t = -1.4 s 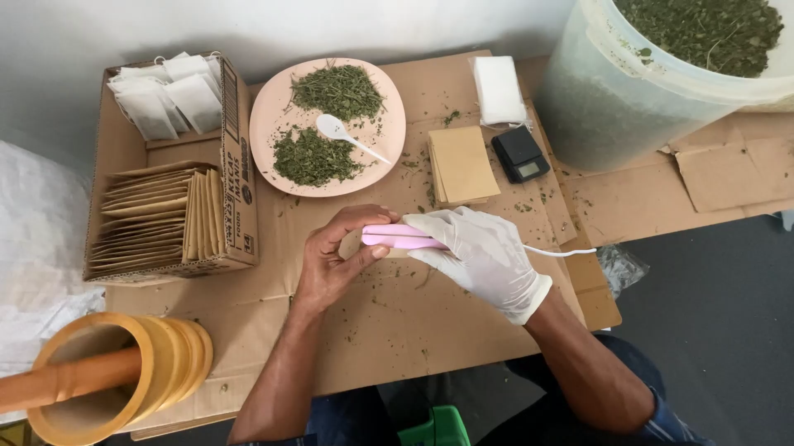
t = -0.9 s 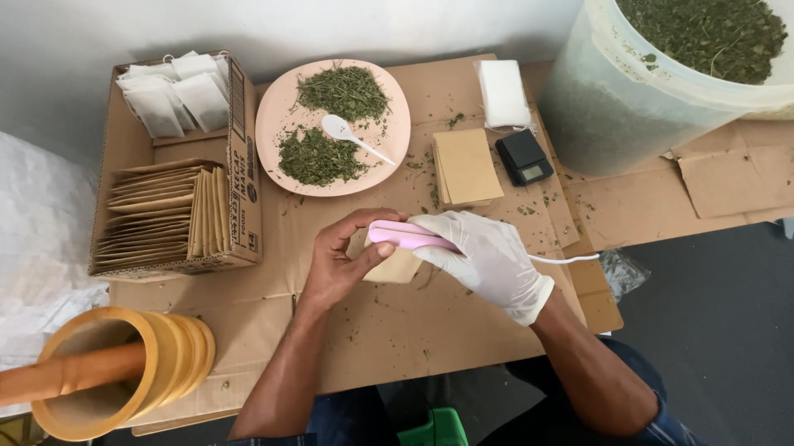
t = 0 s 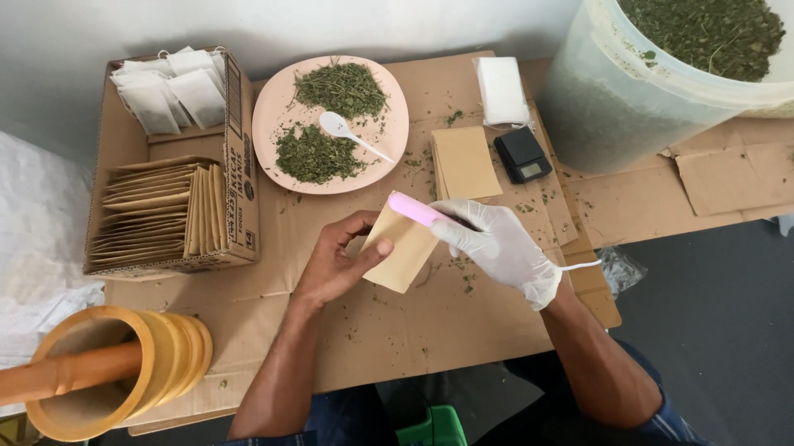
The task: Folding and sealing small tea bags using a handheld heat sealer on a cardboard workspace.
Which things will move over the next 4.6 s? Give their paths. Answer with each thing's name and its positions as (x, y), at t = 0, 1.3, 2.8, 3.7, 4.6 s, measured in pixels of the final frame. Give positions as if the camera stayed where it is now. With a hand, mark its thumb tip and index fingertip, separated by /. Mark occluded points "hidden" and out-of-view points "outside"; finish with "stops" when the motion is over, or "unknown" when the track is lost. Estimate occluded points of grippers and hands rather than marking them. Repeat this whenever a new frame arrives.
pink handheld heat sealer: (426, 214) (420, 224) (413, 227) stops
left hand: (393, 244)/(398, 227) (383, 236)/(385, 201) (392, 240)/(395, 206) stops
right hand: (431, 226)/(424, 214) (425, 237)/(424, 206) stops

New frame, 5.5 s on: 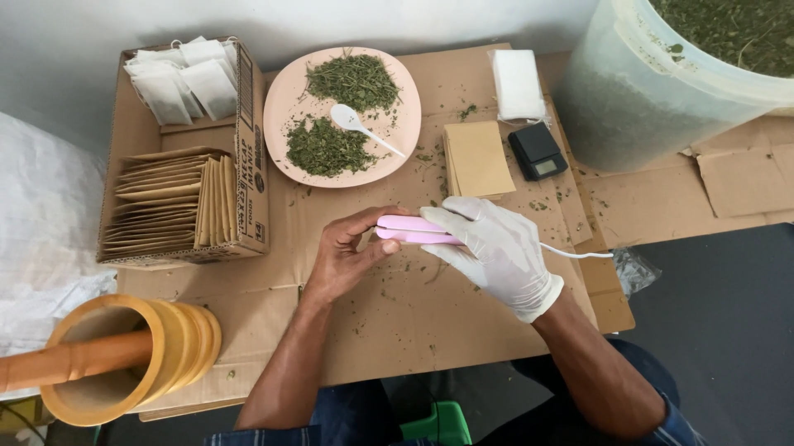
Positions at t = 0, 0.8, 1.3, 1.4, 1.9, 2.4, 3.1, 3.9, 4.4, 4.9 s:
pink handheld heat sealer: (419, 230) (427, 225) (424, 227) (424, 228) (424, 228) (426, 227) (426, 229) (426, 229) (428, 226) (441, 218)
brown paper sachet: (399, 244) (408, 242) (399, 240) (399, 240) (397, 230) (396, 229) (380, 228) (373, 232) (379, 228) (379, 219)
left hand: (401, 245)/(403, 209) (398, 236)/(406, 224) (395, 234)/(405, 220) (396, 235)/(404, 222) (396, 234)/(403, 224) (393, 232)/(401, 221) (395, 243)/(397, 199) (391, 241)/(395, 216) (386, 236)/(397, 220) (356, 223)/(365, 210)
right hand: (425, 240)/(421, 212) (434, 234)/(429, 209) (429, 237)/(428, 210) (431, 235)/(428, 210) (429, 238)/(424, 210) (430, 240)/(425, 208) (432, 240)/(426, 212) (429, 238)/(425, 211) (432, 238)/(428, 210) (441, 240)/(444, 196)

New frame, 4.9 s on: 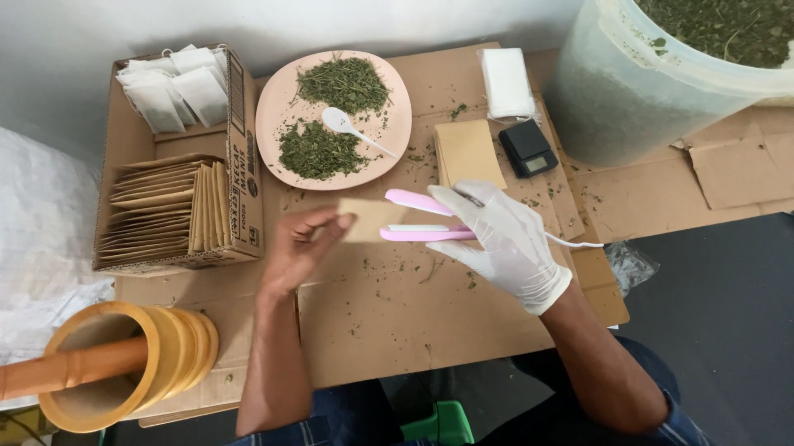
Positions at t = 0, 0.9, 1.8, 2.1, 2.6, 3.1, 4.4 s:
pink handheld heat sealer: (431, 218) (433, 218) (438, 217) (437, 221) (434, 224) (431, 238) (431, 238)
brown paper sachet: (371, 221) (290, 182) (294, 184) (292, 181) (292, 181) (366, 199) (405, 239)
left hand: (348, 225)/(356, 212) (266, 191)/(271, 181) (269, 191)/(275, 181) (265, 187)/(278, 180) (262, 186)/(274, 180) (330, 200)/(339, 193) (376, 230)/(385, 230)
right hand: (431, 239)/(433, 196) (439, 228)/(432, 194) (440, 238)/(438, 198) (437, 239)/(439, 201) (438, 250)/(439, 205) (430, 213)/(428, 192) (417, 229)/(418, 227)

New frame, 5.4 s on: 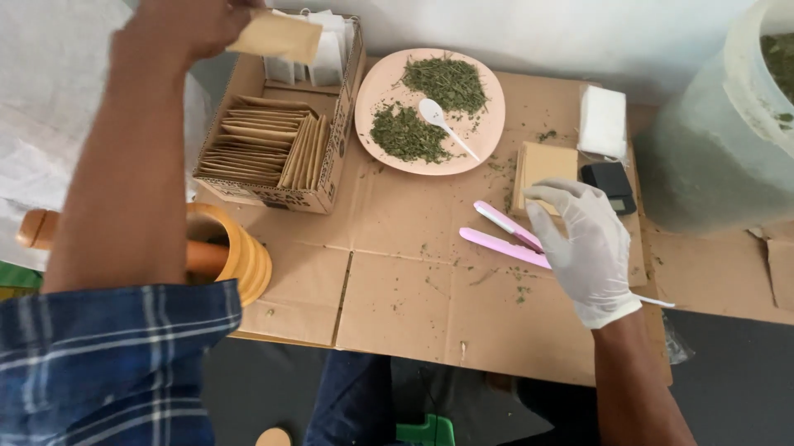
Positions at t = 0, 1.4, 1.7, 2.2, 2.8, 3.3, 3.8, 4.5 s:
brown paper sachet: (275, 36) (283, 94) (296, 103) hidden hidden hidden hidden hidden
left hand: (251, 12)/(256, 3) (251, 93)/(250, 92) (310, 83)/(290, 104) (316, 96)/(299, 106) (304, 81)/(288, 104) (273, 38)/(264, 66) (275, 41)/(260, 28) (309, 66)/(298, 64)
right hand: (535, 210)/(528, 194) (528, 212)/(522, 201) (527, 212)/(519, 202) (520, 214)/(518, 205) (530, 211)/(529, 200) (526, 206)/(524, 202) (527, 218)/(522, 210) (523, 223)/(519, 215)

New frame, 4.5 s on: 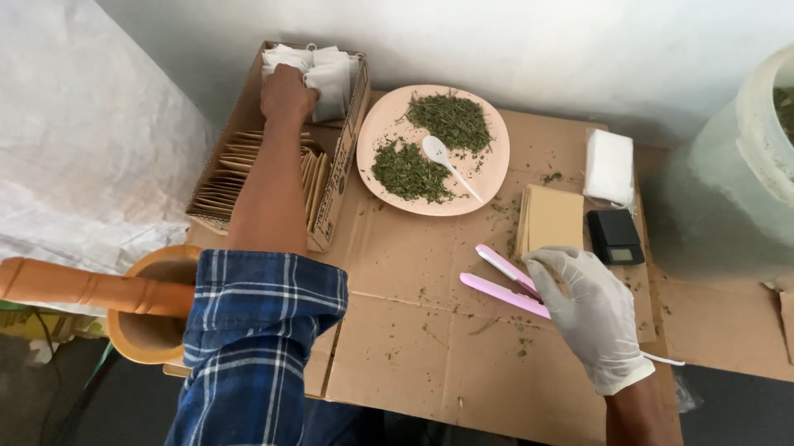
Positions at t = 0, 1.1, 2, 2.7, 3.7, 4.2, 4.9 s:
white tea bag with string: (295, 87) (338, 46) (540, 275) (547, 278) (553, 274) (542, 270) (543, 268)
left hand: (318, 94)/(306, 92) (314, 32)/(318, 42) (523, 266)/(530, 259) (518, 259)/(527, 255) (509, 335)/(520, 292) (527, 298)/(525, 225) (534, 348)/(522, 254)
right hand: (535, 270)/(530, 260) (540, 266)/(533, 253) (563, 261)/(563, 255) (572, 262)/(573, 265) (577, 258)/(580, 258) (570, 259)/(574, 249) (570, 258)/(570, 256)

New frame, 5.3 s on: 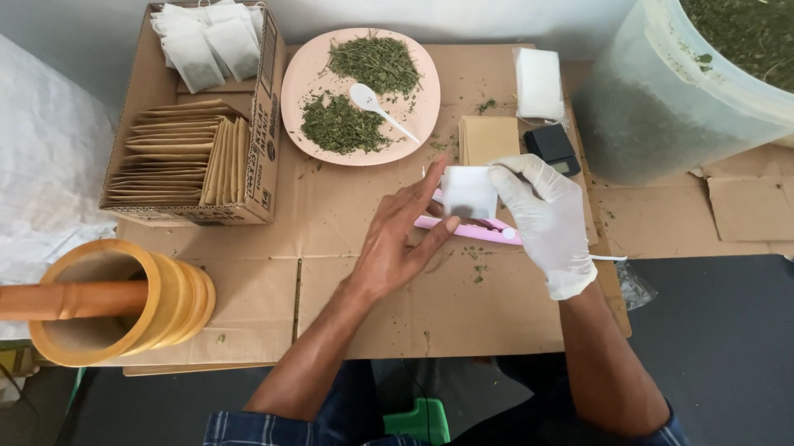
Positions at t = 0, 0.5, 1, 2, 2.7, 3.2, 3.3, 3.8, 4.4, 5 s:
pink handheld heat sealer: (471, 225) (471, 225) (471, 225) (468, 212) (427, 218) (426, 213) (425, 213) (424, 214) (424, 205) (419, 202)
white tea bag with string: (469, 193) (453, 197) (431, 203) (392, 214) (410, 232) (410, 232) (410, 232) (410, 233) (404, 227) (402, 224)
left hand: (455, 225)/(442, 162) (439, 209)/(411, 139) (424, 208)/(390, 141) (382, 220)/(349, 144) (397, 233)/(378, 157) (397, 230)/(375, 154) (398, 228)/(376, 154) (396, 229)/(368, 155) (402, 219)/(371, 152) (393, 216)/(365, 150)
right hand: (494, 172)/(494, 170) (473, 179)/(472, 175) (458, 183)/(462, 176) (469, 244)/(478, 192) (432, 238)/(436, 204) (433, 232)/(437, 200) (433, 232)/(437, 201) (425, 229)/(429, 199) (440, 221)/(441, 194) (431, 213)/(437, 189)

